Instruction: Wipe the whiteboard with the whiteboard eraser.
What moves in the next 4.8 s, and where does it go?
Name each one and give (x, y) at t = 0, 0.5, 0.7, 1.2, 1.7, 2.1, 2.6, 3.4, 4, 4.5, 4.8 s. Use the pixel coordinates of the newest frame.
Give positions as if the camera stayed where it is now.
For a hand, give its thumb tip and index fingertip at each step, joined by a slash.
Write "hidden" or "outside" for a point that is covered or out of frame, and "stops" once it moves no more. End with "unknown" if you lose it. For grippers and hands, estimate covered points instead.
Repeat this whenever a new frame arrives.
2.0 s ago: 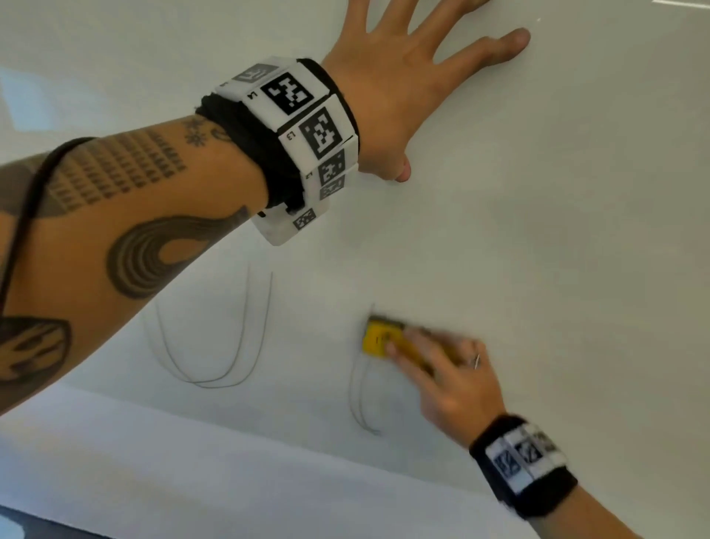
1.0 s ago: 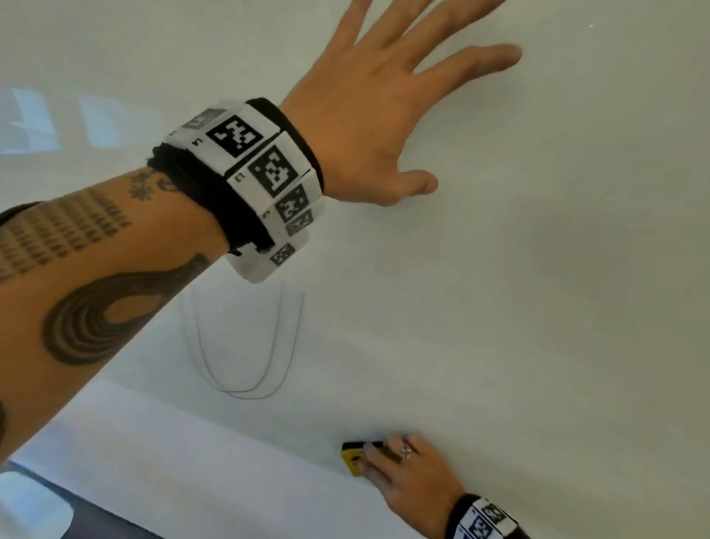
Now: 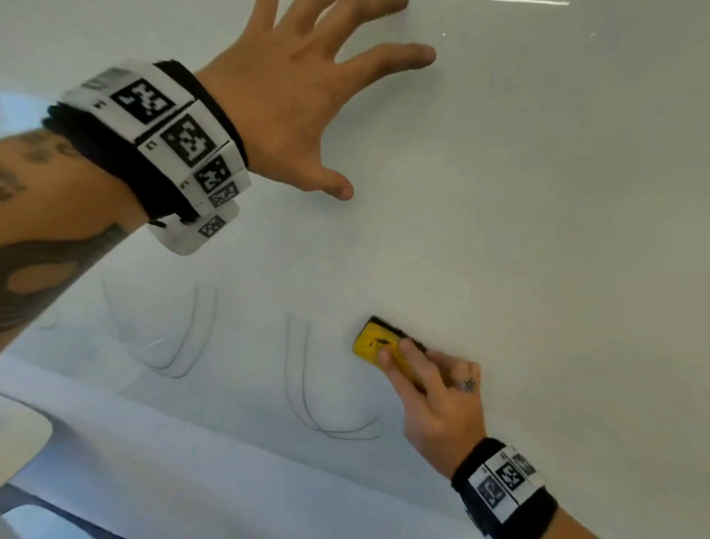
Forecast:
yellow whiteboard eraser: (394, 355) (338, 285) (311, 410) (286, 332) (311, 317) (325, 419) (192, 357) (141, 345) (136, 366) (142, 383) (12, 187)
left hand: (341, 188)/(409, 45) (321, 199)/(407, 66) (323, 205)/(405, 69) (322, 204)/(405, 65) (326, 202)/(405, 62) (334, 143)/(362, 12) (146, 107)/(142, 8) (75, 123)/(57, 12) (66, 118)/(49, 5) (4, 70)/outside outside
right hand: (420, 376)/(388, 350) (363, 312)/(331, 283) (318, 419)/(302, 404) (300, 351)/(275, 334) (329, 332)/(300, 315) (328, 426)/(317, 417) (203, 366)/(190, 352) (144, 348)/(138, 341) (137, 368)/(135, 363) (143, 387)/(141, 377) (32, 207)/(8, 186)

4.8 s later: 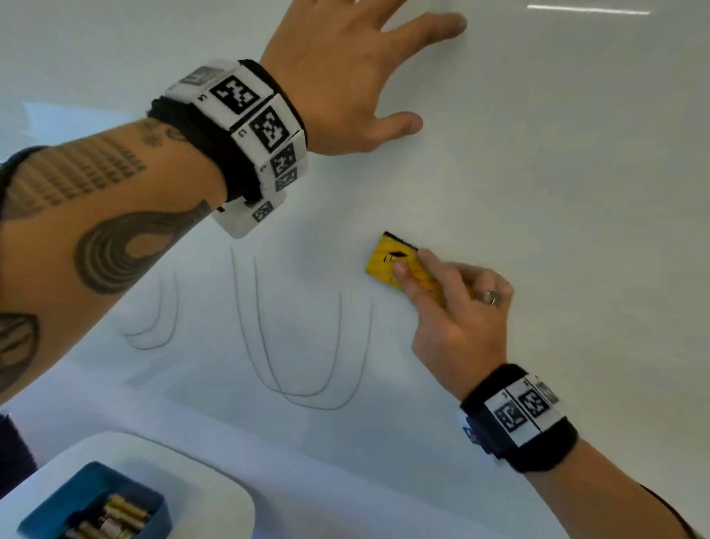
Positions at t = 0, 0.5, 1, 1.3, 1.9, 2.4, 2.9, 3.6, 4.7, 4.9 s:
yellow whiteboard eraser: (409, 271) (343, 303) (284, 341) (250, 297) (252, 359) (238, 247) (161, 222) (142, 275) (42, 169) (92, 311)
left hand: (426, 108)/(448, 9) (260, 93)/outside (223, 157)/(229, 40) (210, 105)/(224, 28) (213, 101)/(224, 31) (209, 98)/(226, 33) (57, 38)/outside (44, 67)/outside (40, 63)/outside (42, 64)/outside
right hand: (440, 297)/(403, 269) (364, 320)/(332, 297) (297, 348)/(274, 333) (260, 313)/(241, 297) (265, 367)/(248, 358) (258, 267)/(230, 242) (183, 240)/(156, 217) (156, 291)/(133, 273) (60, 188)/(40, 165) (96, 318)/(94, 311)

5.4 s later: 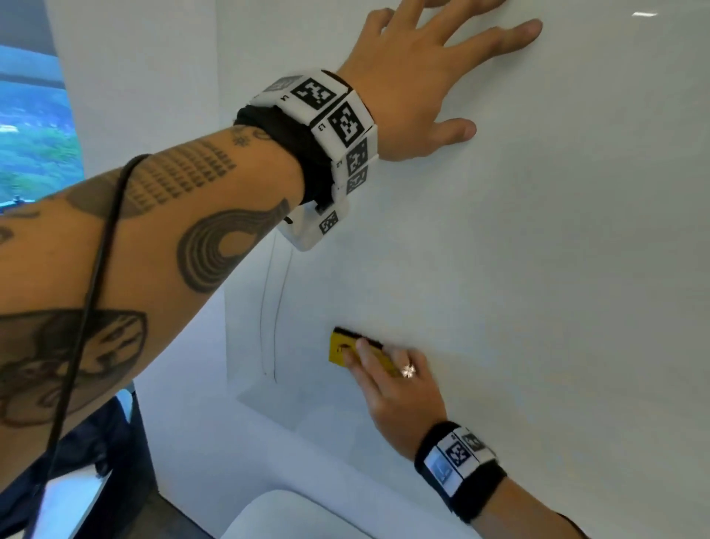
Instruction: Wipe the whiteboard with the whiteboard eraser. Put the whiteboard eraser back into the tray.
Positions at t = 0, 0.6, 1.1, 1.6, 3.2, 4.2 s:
yellow whiteboard eraser: (362, 353) (337, 187) (284, 193) (265, 307) (370, 491) outside
left hand: (477, 122)/(520, 22) (347, 34)/outside (344, 79)/(341, 6) (348, 81)/(321, 41) (353, 129)/(339, 89) outside
right hand: (377, 371)/(356, 350) (358, 223)/(335, 179) (303, 222)/(284, 193) (274, 313)/(263, 305) (589, 472)/(579, 433) outside

